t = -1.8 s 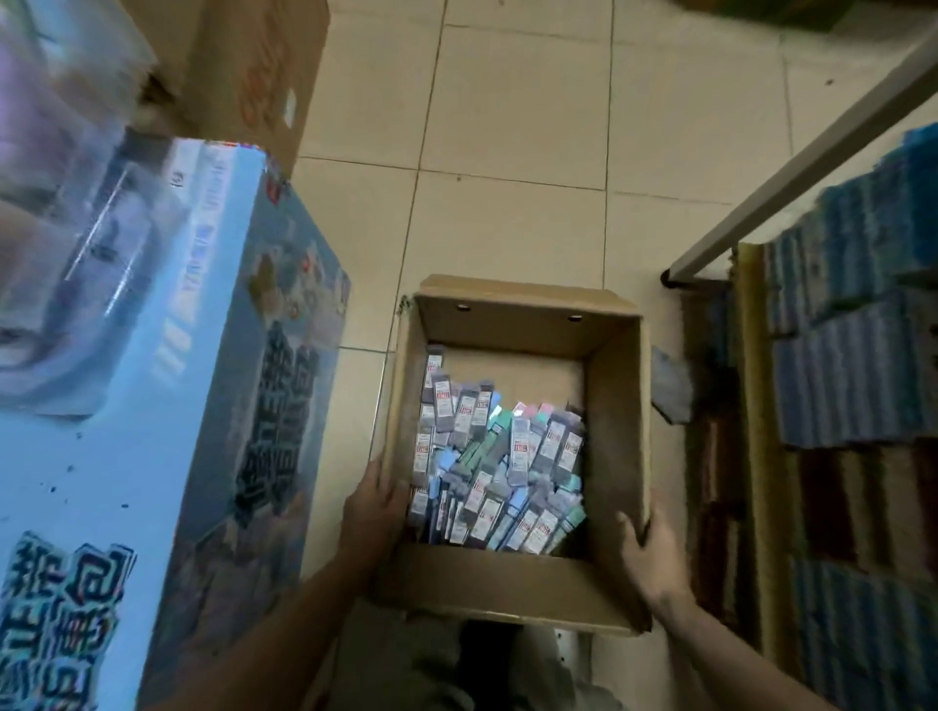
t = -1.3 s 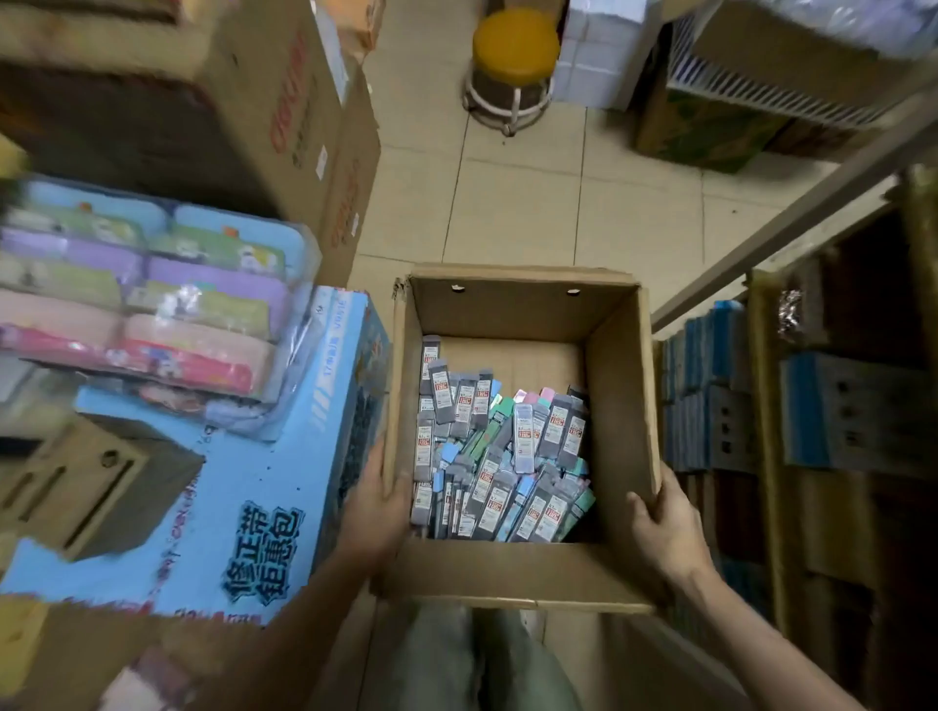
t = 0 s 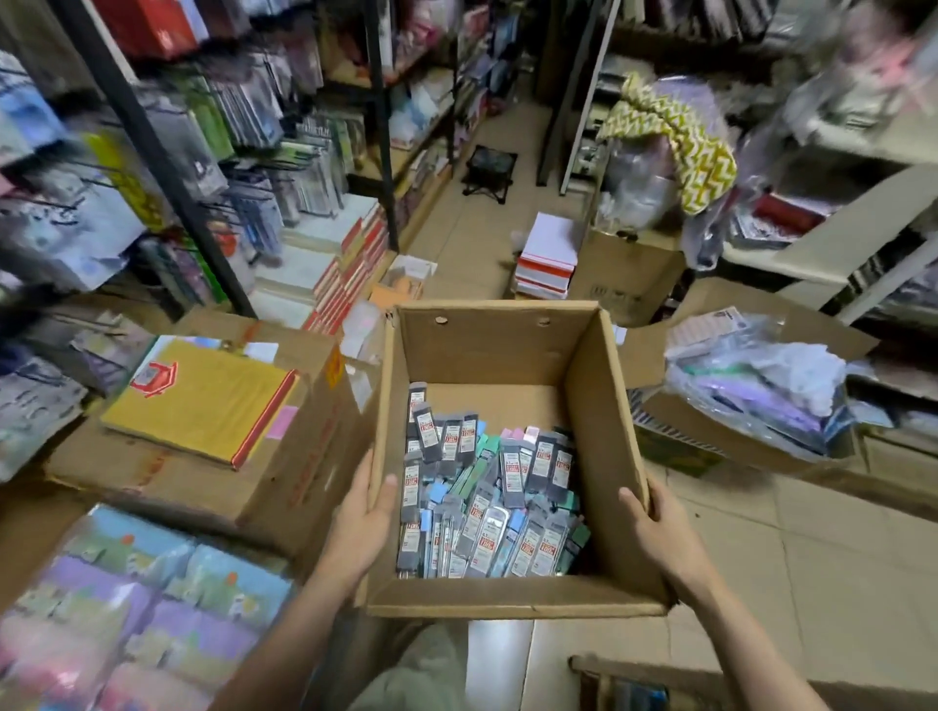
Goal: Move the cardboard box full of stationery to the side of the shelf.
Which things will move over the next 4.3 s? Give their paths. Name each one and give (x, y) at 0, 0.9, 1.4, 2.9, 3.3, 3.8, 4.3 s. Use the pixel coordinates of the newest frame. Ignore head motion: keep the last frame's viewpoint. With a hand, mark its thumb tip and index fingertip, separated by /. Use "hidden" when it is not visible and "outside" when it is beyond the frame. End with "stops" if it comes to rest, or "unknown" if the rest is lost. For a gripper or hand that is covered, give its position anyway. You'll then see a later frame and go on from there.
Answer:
open brown cardboard box: (507, 457) (476, 178) (447, 113) (509, 33) (519, 39) (522, 64) (497, 93)
left hand: (393, 472)/(380, 441) (414, 189)/(399, 187) (394, 119)/(386, 110) (475, 40)/(470, 37) (496, 45)/(486, 46) (527, 85)/(520, 77) (521, 106)/(517, 115)
right hand: (621, 490)/(616, 469) (541, 197)/(543, 183) (501, 136)/(504, 125) (542, 42)/(547, 38) (549, 45)/(547, 44) (534, 59)/(518, 57) (485, 82)/(469, 84)

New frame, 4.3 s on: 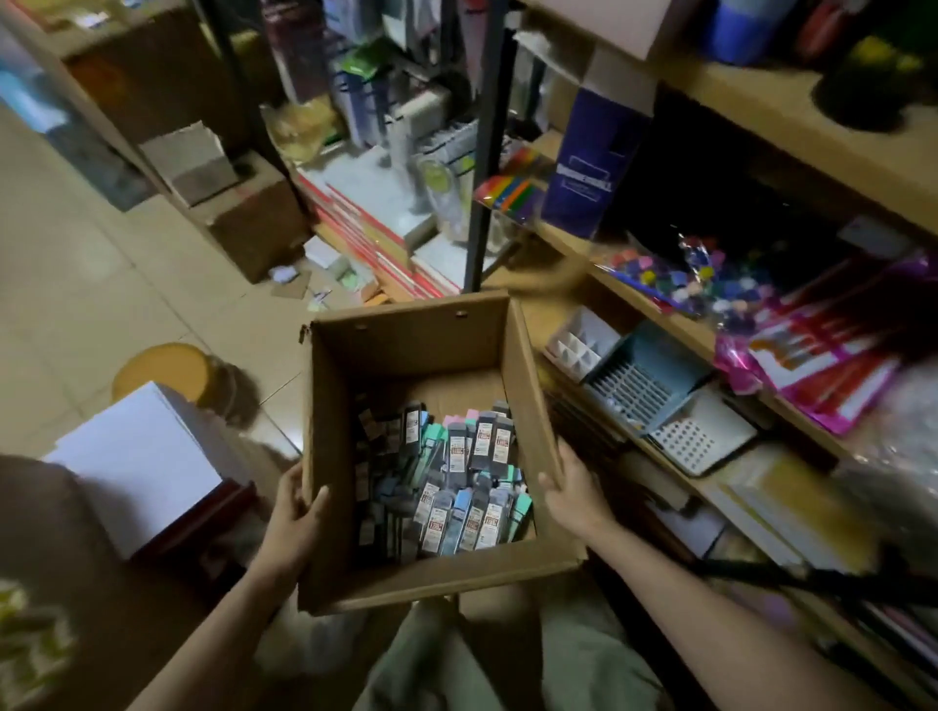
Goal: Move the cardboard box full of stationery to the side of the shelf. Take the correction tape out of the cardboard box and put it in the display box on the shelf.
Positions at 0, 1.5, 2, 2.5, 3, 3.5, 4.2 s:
open brown cardboard box: (432, 454) (487, 526) (520, 561) (511, 555) stops
blue-capped slim case: hidden hidden hidden (517, 546) (517, 555) (490, 529) (484, 531)
gray labeled slim case: hidden hidden hidden (498, 551) (485, 550) (489, 542) (481, 540)
left hand: (331, 487)/(317, 462) (448, 568)/(434, 565) (477, 594)/(460, 596) (502, 550)/(489, 551) (484, 549)/(481, 547) (488, 538)/(486, 532) (486, 535)/(482, 532)
right hand: (536, 475)/(553, 433) (521, 482)/(516, 460) (534, 508)/(531, 481) (514, 547)/(509, 531) (514, 547)/(511, 537) (489, 531)/(489, 524) (494, 526)/(485, 506)

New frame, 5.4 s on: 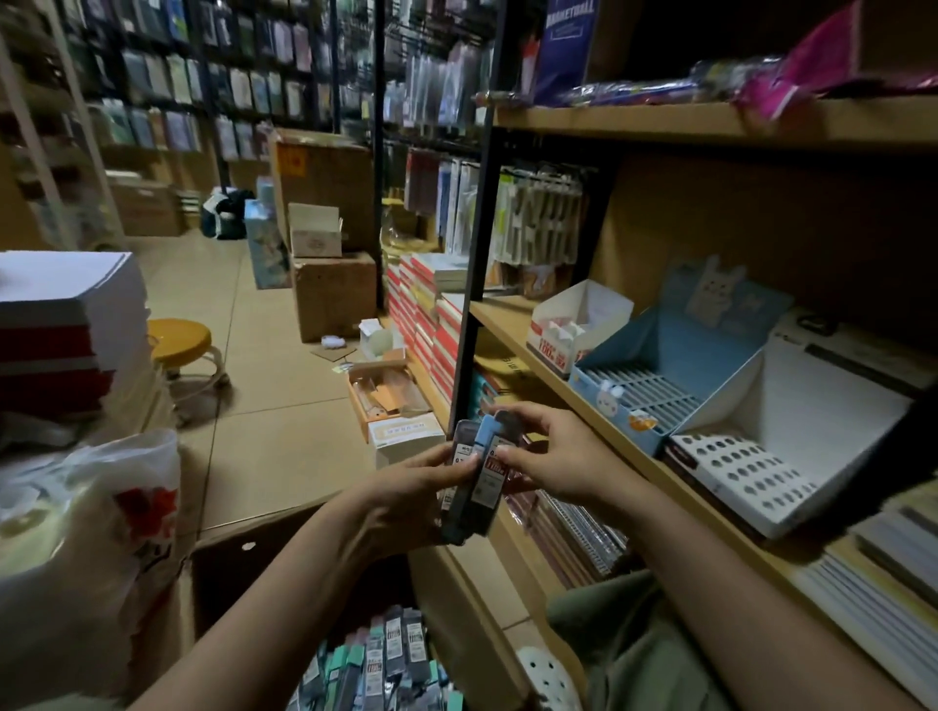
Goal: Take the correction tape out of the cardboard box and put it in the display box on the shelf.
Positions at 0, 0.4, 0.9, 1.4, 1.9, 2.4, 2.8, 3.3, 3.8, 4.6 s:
blue-capped slim case: (478, 462) (512, 448) (607, 362) (651, 326) (652, 335) (642, 334) (645, 324) stops
gray labeled slim case: (459, 466) (484, 432) (475, 390) (486, 394) (483, 402) (487, 390) (482, 371) (490, 366) (590, 280) (584, 302)
gray labeled slim case: (487, 484) (510, 444) (497, 396) (508, 402) (503, 408) (509, 397) (496, 379) (493, 364) (591, 278) (585, 299)
left hand: (488, 460)/(493, 442) (512, 444)/(517, 423) (502, 391)/(508, 384) (514, 401)/(519, 393) (510, 409)/(515, 404) (512, 396)/(515, 386) (497, 376)/(509, 366) (499, 370)/(511, 341) (568, 341)/(523, 299) (585, 351)/(536, 301)
right hand: (499, 448)/(487, 408) (517, 426)/(525, 402) (614, 332)/(619, 315) (659, 304)/(667, 296) (657, 316)/(669, 308) (652, 323)/(663, 296) (505, 346)/(504, 330) (500, 336)/(487, 323) (598, 254)/(598, 253) (588, 277)/(596, 288)

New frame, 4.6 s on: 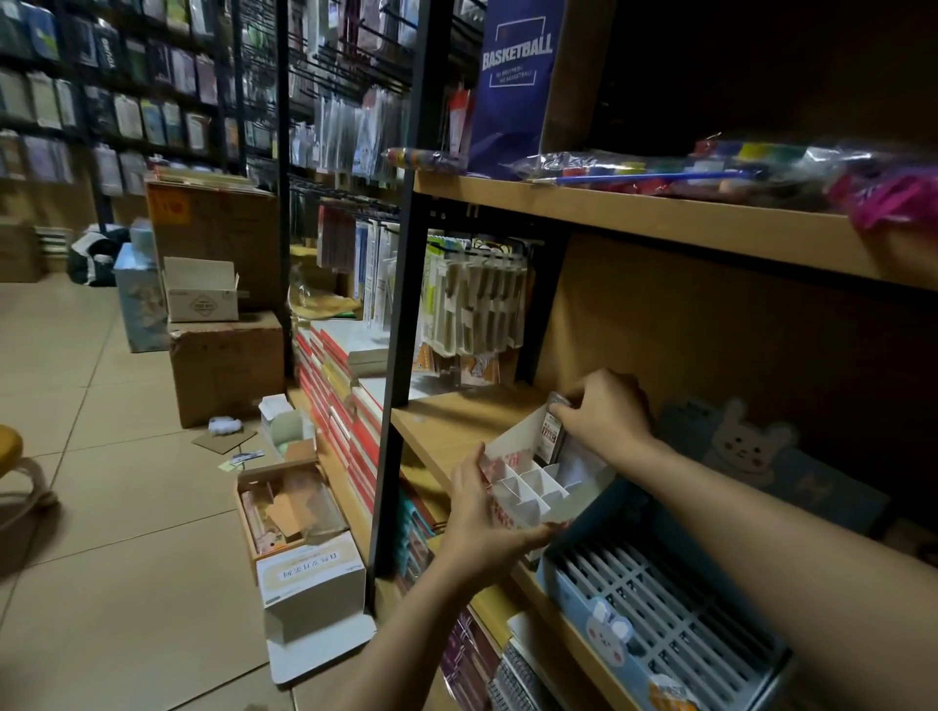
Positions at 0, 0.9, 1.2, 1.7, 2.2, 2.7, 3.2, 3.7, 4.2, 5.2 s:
left hand: (562, 534)/(483, 437) (468, 605)/(453, 542) outside outside outside outside outside outside outside outside
right hand: (552, 400)/(566, 418) (520, 457)/(507, 427) outside outside outside outside outside outside outside outside

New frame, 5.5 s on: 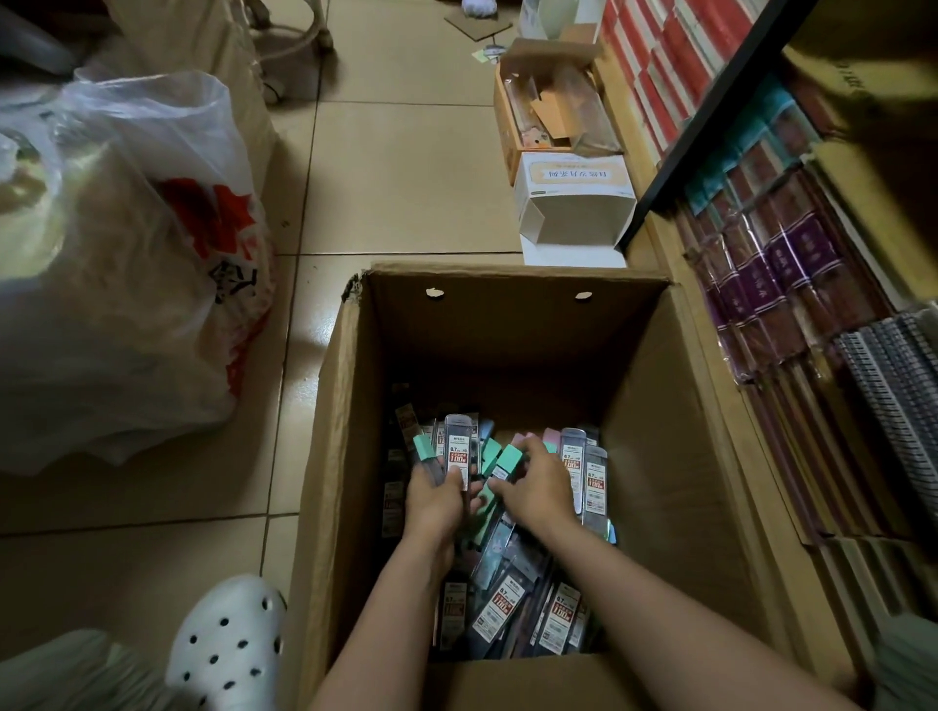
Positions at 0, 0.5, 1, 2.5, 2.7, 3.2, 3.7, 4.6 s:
green-capped slim case: (428, 457) (444, 454) (437, 452) (809, 189) outside outside outside outside
gray labeled slim case: (457, 453) (466, 455) (454, 448) (904, 184) outside outside outside hidden
green-capped slim case: (501, 472) (521, 479) (471, 456) (909, 214) outside outside outside outside
left hand: (455, 466)/(455, 455) (464, 463)/(470, 459) (471, 460)/(468, 450) (863, 247)/(868, 209) outside outside outside outside
right hand: (489, 478)/(511, 444) (522, 467)/(529, 438) (554, 465)/(547, 450) outside unknown

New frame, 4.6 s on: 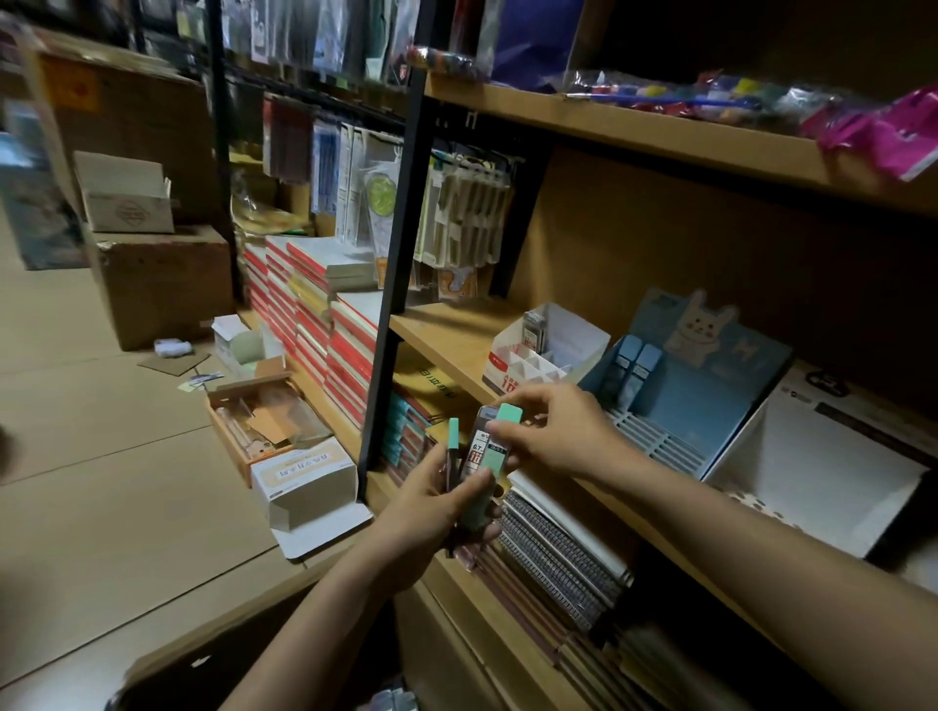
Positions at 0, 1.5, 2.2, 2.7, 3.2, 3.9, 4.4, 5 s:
green-capped slim case: (451, 462) (462, 469) (567, 476) (459, 415) (469, 433) (462, 411) (585, 432) (683, 393)
gray labeled slim case: (478, 452) (499, 470) (599, 484) (601, 341) (553, 312) (539, 335) stops
green-capped slim case: (492, 459) (655, 385) (662, 393) stops
left hand: (490, 470)/(490, 449) (497, 483)/(499, 466) (614, 506)/(604, 467) (500, 405)/(485, 406) (478, 433)/(478, 413) (466, 414)/(464, 391) (588, 442)/(584, 419) (631, 519)/(634, 459)
right hand: (490, 425)/(490, 406) (663, 380)/(671, 358) (609, 448)/(605, 417) (616, 308)/(628, 300) (568, 289)/(575, 279) (552, 311)/(554, 294) (603, 397)/(599, 385) (702, 364)/(700, 362)

